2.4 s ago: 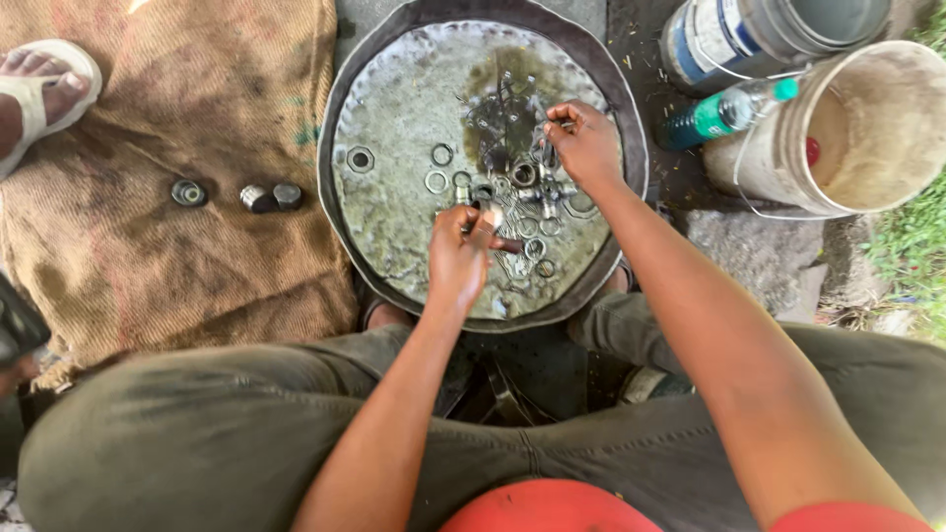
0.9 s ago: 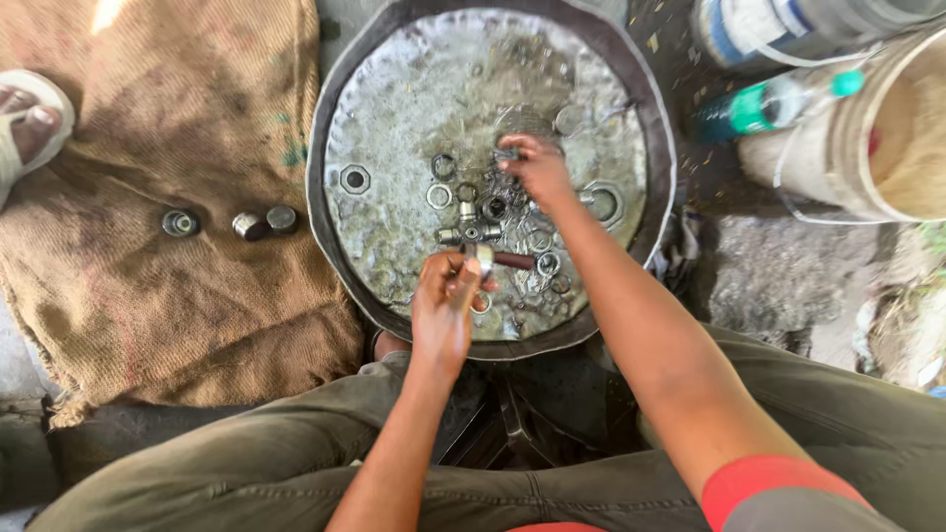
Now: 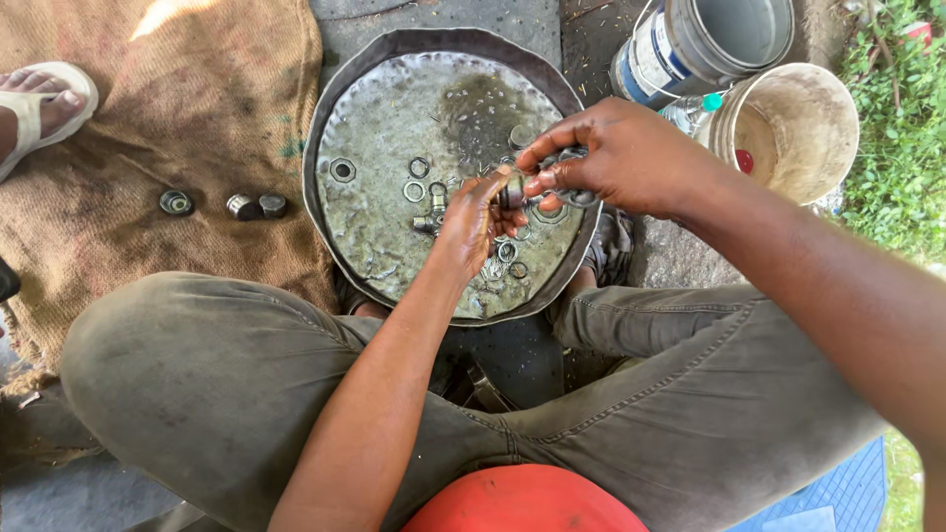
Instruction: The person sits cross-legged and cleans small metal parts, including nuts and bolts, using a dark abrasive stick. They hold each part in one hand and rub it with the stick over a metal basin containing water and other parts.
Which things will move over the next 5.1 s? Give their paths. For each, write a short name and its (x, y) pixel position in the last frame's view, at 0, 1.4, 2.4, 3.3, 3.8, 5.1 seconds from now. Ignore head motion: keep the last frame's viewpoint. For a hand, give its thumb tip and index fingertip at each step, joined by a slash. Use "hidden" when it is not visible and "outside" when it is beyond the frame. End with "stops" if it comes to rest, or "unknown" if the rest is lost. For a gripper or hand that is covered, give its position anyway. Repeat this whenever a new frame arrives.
cylindrical metal bearing cup: (510, 189) (535, 182) (531, 185) (506, 179) (493, 187) (501, 208)
dark brown abrasive stick: (509, 233) (509, 233) (509, 233) (509, 233) (500, 226) (521, 111)
small dark gray rag: (578, 189) (595, 185) (586, 177) hidden hidden (584, 219)
left hand: (502, 167)/(514, 186) (553, 209)/(543, 162) (562, 202)/(528, 170) (507, 203)/(496, 155) (514, 211)/(485, 167) (493, 182)/(493, 190)
right hand: (541, 183)/(527, 166) (577, 184)/(570, 164) (574, 168)/(562, 147) (570, 183)/(550, 170) (506, 242)/(507, 225) (524, 125)/(510, 106)

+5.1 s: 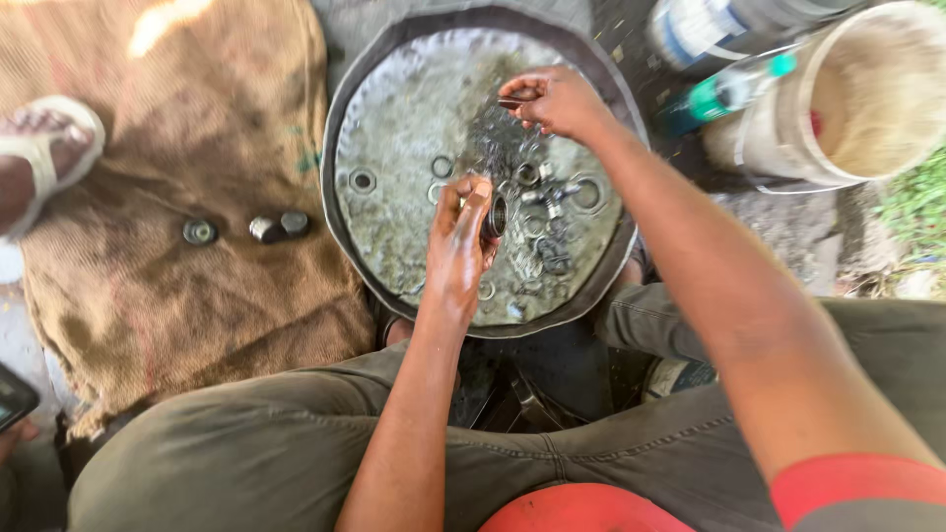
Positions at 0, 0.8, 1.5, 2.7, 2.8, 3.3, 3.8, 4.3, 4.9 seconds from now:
cylindrical metal bearing cup: (491, 216) (508, 186) (495, 190) (497, 186) (495, 189) (496, 190) (497, 198) (500, 203) (488, 194)
dark brown abrasive stick: (516, 100) (583, 196) (530, 187) (539, 175) (533, 204) (535, 198) (536, 206) (535, 209) (573, 189)
left hand: (479, 191)/(483, 196) (506, 152)/(511, 168) (508, 159)/(504, 175) (505, 167)/(502, 175) (500, 165)/(499, 166) (500, 167)/(499, 166) (501, 167)/(496, 180) (505, 171)/(496, 192) (482, 161)/(491, 181)
right hand: (520, 115)/(505, 95) (565, 217)/(566, 181) (535, 229)/(527, 197) (530, 219)/(525, 188) (525, 232)/(524, 206) (535, 232)/(522, 204) (523, 234)/(518, 206) (520, 238)/(520, 213) (542, 215)/(532, 198)

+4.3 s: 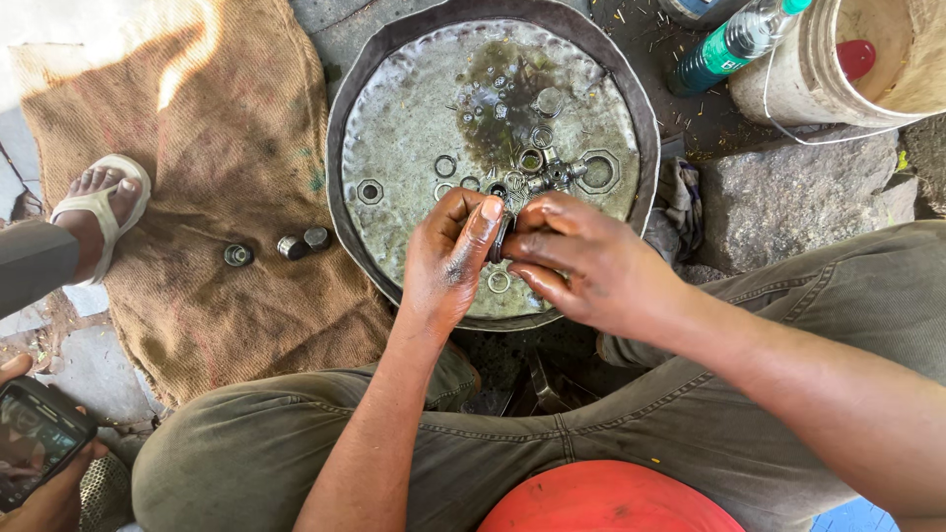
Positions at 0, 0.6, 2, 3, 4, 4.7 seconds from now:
cylindrical metal bearing cup: (498, 233) (484, 228) (462, 232) (481, 238) (488, 245) (482, 238)
dark brown abrasive stick: (520, 247) (555, 220) (540, 206) (513, 252) (524, 257) (526, 246)
left hand: (493, 206)/(496, 220) (469, 202)/(488, 211) (491, 213)/(489, 197) (462, 200)/(484, 209) (476, 207)/(494, 218) (476, 201)/(495, 212)
right hand: (518, 271)/(511, 249) (538, 243)/(526, 226) (537, 232)/(501, 200) (507, 274)/(491, 244) (514, 280)/(500, 250) (530, 271)/(499, 249)

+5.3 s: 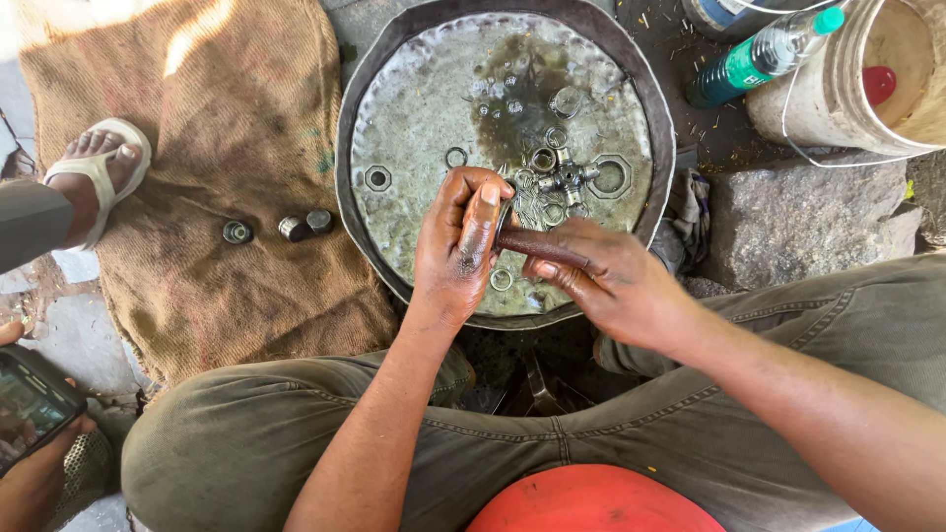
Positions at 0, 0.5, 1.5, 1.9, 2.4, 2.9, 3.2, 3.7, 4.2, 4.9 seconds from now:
cylindrical metal bearing cup: (498, 228) (499, 227) (505, 230) (503, 231) (510, 234) (514, 235) (514, 229) (520, 229) (507, 230) (506, 222)
left hand: (491, 190)/(505, 193) (491, 191)/(504, 197) (495, 193)/(514, 200) (493, 194)/(513, 201) (501, 197)/(519, 210) (514, 198)/(526, 213) (503, 188)/(525, 205) (509, 197)/(531, 194) (489, 187)/(518, 215) (498, 190)/(507, 197)
right hand: (543, 276)/(514, 237) (545, 267)/(518, 242) (535, 269)/(513, 235) (531, 277)/(508, 244) (535, 271)/(522, 241) (524, 283)/(512, 252) (547, 267)/(530, 239) (520, 269)/(526, 256) (526, 276)/(525, 248) (534, 265)/(522, 233)

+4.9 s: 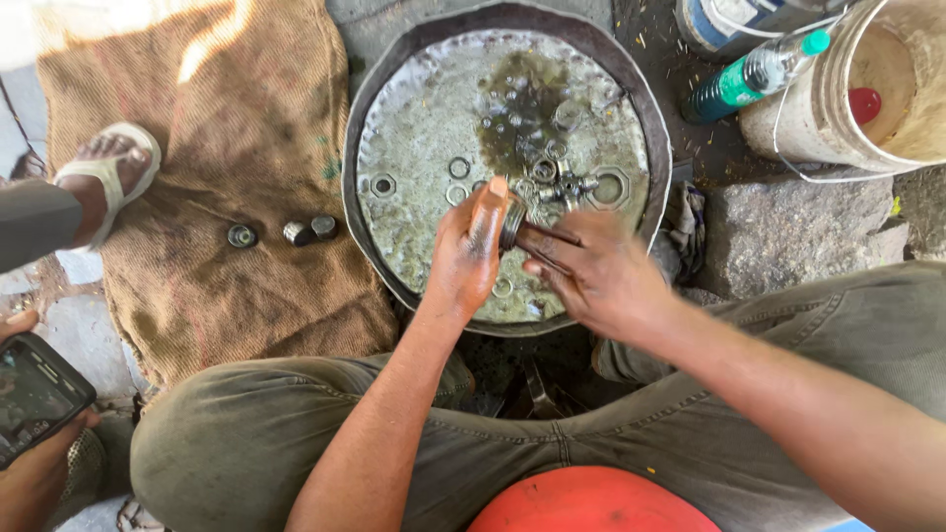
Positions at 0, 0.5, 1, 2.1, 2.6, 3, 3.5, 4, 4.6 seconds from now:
left hand: (502, 192)/(509, 201) (491, 189)/(507, 216) (494, 189)/(503, 208) (478, 189)/(504, 214) (476, 190)/(508, 224) (490, 200)/(518, 221) (480, 187)/(515, 212) (496, 195)/(527, 216) (497, 190)/(530, 180)
right hand: (535, 266)/(524, 235) (543, 276)/(519, 240) (537, 262)/(523, 232) (543, 277)/(521, 233) (535, 277)/(509, 240) (549, 261)/(512, 240) (543, 269)/(513, 243) (535, 277)/(527, 239) (537, 288)/(511, 238)

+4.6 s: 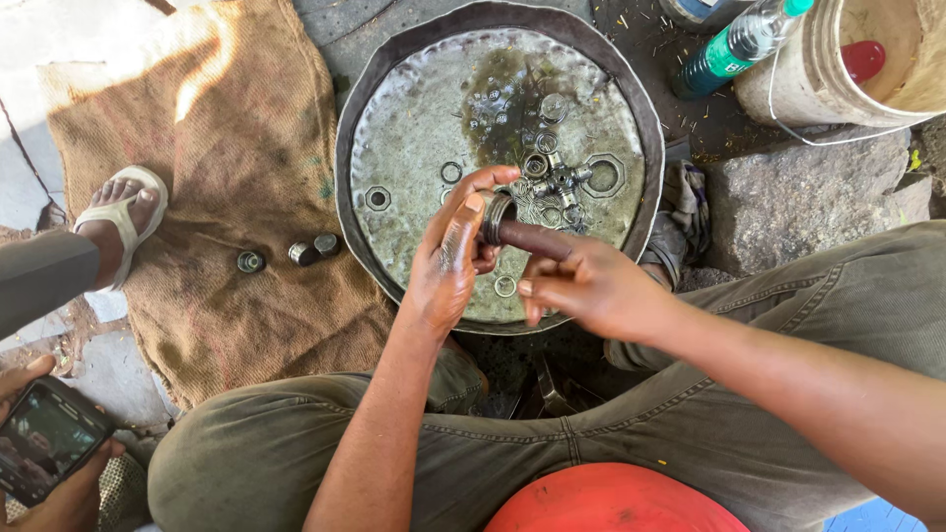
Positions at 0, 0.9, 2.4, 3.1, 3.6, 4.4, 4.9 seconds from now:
cylindrical metal bearing cup: (495, 217) (485, 208) (490, 224) (494, 229) (509, 231) (493, 230) (496, 237)
left hand: (469, 196)/(507, 182) (491, 206)/(488, 167) (493, 209)/(492, 195) (512, 210)/(527, 198) (487, 185)/(512, 230) (483, 183)/(495, 215) (482, 191)/(500, 216)
right hand: (526, 288)/(497, 241) (528, 282)/(500, 220) (516, 296)/(489, 243) (514, 280)/(505, 242) (524, 265)/(516, 236) (553, 262)/(510, 239) (543, 274)/(516, 243)

